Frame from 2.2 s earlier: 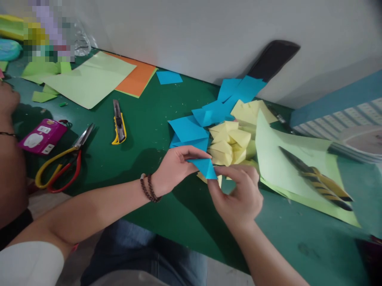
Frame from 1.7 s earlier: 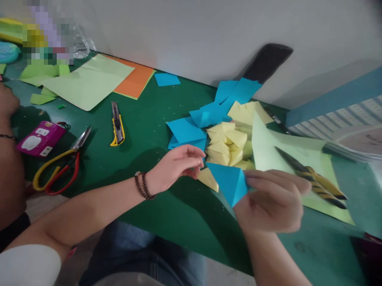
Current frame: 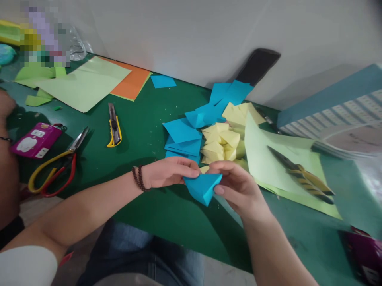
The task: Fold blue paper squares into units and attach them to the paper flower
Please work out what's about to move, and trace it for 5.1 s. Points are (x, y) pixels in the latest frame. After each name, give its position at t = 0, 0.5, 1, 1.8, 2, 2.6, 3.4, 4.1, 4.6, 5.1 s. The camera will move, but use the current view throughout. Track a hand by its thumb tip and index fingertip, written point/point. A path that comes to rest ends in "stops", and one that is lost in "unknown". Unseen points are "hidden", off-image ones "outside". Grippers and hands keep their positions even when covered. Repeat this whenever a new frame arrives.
folded blue paper unit: (203, 188) (200, 186) (197, 189) (193, 194) (193, 196) (199, 189) (209, 172) (215, 176) (217, 176) (218, 176)
left hand: (205, 175)/(196, 175) (209, 179)/(197, 179) (204, 182)/(194, 183) (200, 183)/(197, 183) (198, 183)/(197, 183) (203, 185)/(199, 181) (207, 171)/(198, 167) (207, 173)/(200, 168) (207, 170)/(205, 170) (206, 170)/(204, 172)
right hand: (213, 185)/(210, 166) (211, 180)/(206, 166) (209, 181)/(207, 175) (208, 180)/(204, 181) (209, 183)/(202, 174) (206, 176)/(206, 163) (204, 174)/(203, 167) (207, 174)/(206, 170) stops

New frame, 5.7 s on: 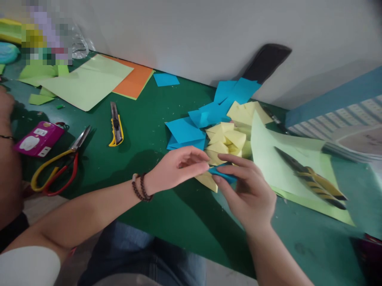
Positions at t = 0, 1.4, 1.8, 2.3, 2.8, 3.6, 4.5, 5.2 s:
folded blue paper unit: (222, 173) (214, 168) (211, 167) (210, 167) (214, 158) (201, 117) (190, 122) (190, 122)
blue paper square: (185, 130) (185, 130) (185, 130) (185, 130) (185, 130) (185, 128) (199, 161) (171, 189)
left hand: (210, 166)/(208, 167) (218, 178)/(200, 184) (213, 182)/(198, 178) (209, 177)/(195, 179) (201, 155)/(190, 162) (170, 137)/(175, 127) (191, 157)/(201, 160) (162, 213)/(164, 200)
right hand: (213, 176)/(216, 170) (215, 173)/(221, 160) (212, 174)/(219, 164) (216, 175)/(222, 158) (221, 165)/(221, 152) (201, 118)/(201, 112) (204, 171)/(203, 160) (184, 195)/(177, 190)

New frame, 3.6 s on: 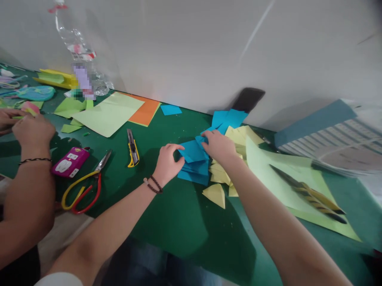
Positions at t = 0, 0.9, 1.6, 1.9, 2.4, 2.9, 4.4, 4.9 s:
folded blue paper unit: (203, 140) (194, 144) stops
blue paper square: (192, 151) (207, 179) (185, 205) (183, 203) (183, 203) (183, 204) stops
left hand: (180, 158)/(184, 150) (202, 176)/(209, 178) (178, 229)/(179, 216) (173, 216)/(179, 207) (174, 214)/(183, 208) (174, 214)/(182, 209) (173, 212)/(181, 209) (166, 205)/(181, 199)
right hand: (203, 142)/(202, 136) (213, 187)/(211, 178) (197, 211)/(189, 206) (192, 200)/(187, 192) (192, 201)/(183, 194) (191, 201)/(183, 193) (218, 221)/(219, 218) (165, 218)/(167, 228)

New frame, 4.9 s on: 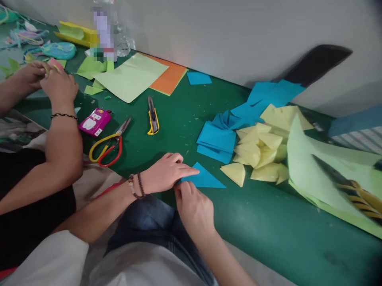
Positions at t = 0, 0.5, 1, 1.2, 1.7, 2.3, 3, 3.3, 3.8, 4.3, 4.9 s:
blue paper square: (202, 177) (203, 182) (208, 198) (201, 207) (200, 200) (203, 193) (204, 191) (204, 191) (204, 193) (208, 194) (208, 194)
left hand: (181, 174)/(197, 171) (188, 181)/(203, 178) (189, 186)/(195, 199) (186, 189)/(189, 203) (182, 213)/(192, 196) (194, 197)/(203, 192) stops
right hand: (180, 184)/(181, 193) (219, 191)/(223, 184) (214, 221)/(212, 212) (209, 233)/(204, 216) (216, 215)/(211, 214) (212, 192)/(207, 186) (212, 189)/(207, 185) (212, 190)/(207, 185) (211, 190)/(206, 185) (214, 226)/(210, 217) (211, 227)/(210, 221)

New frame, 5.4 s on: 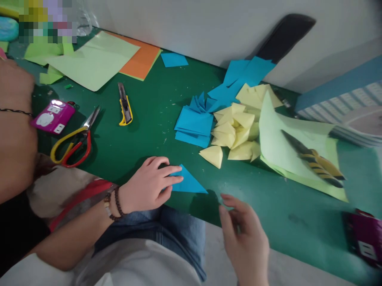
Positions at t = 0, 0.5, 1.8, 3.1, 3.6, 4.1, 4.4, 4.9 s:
left hand: (171, 185)/(183, 180) (167, 181)/(182, 181) (170, 178)/(174, 189) (171, 182)/(178, 180) (172, 181)/(178, 179) stops
right hand: (222, 204)/(223, 202) (182, 189)/(180, 194) (202, 199)/(197, 195) (198, 183)/(191, 176) stops

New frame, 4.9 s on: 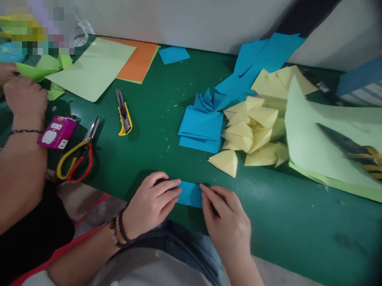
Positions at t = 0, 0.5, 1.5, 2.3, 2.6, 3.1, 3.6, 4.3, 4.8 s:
blue paper square: (190, 195) (191, 195) (189, 195) (190, 197) (190, 196) (192, 206) (187, 205) (186, 201) (188, 199)
left hand: (176, 197)/(183, 190) (174, 198)/(182, 191) (165, 195)/(181, 193) (172, 199)/(182, 193) (172, 199)/(181, 193) (168, 200)/(182, 199) (165, 195)/(175, 206) (170, 211)/(173, 210) (176, 213)/(174, 212)
right hand: (207, 194)/(200, 184) (181, 243)/(176, 232) (194, 205)/(193, 210) (177, 237)/(178, 214) (221, 242)/(223, 220) (204, 223)/(203, 227) (203, 222)/(193, 216) (198, 232)/(187, 225) (206, 215)/(200, 209)

